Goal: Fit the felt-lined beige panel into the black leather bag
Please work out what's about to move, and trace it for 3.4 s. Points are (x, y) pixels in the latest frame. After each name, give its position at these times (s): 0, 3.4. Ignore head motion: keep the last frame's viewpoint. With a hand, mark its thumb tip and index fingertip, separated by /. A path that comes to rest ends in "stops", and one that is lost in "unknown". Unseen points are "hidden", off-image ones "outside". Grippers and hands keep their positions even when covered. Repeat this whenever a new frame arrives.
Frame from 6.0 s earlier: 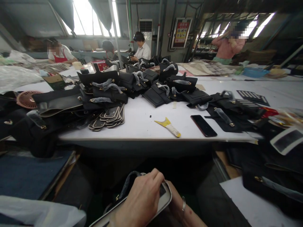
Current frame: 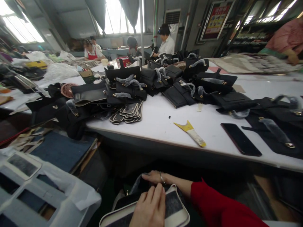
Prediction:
felt-lined beige panel: (144, 213) outside
left hand: (160, 200)/(164, 189) (111, 194)/(118, 199)
right hand: (141, 178)/(145, 181) (119, 217)/(114, 207)

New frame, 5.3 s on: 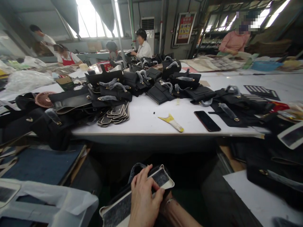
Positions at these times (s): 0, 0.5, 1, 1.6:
left hand: (157, 189)/(159, 191) (157, 189)/(159, 192) (158, 190)/(158, 192) (154, 195)/(158, 196)

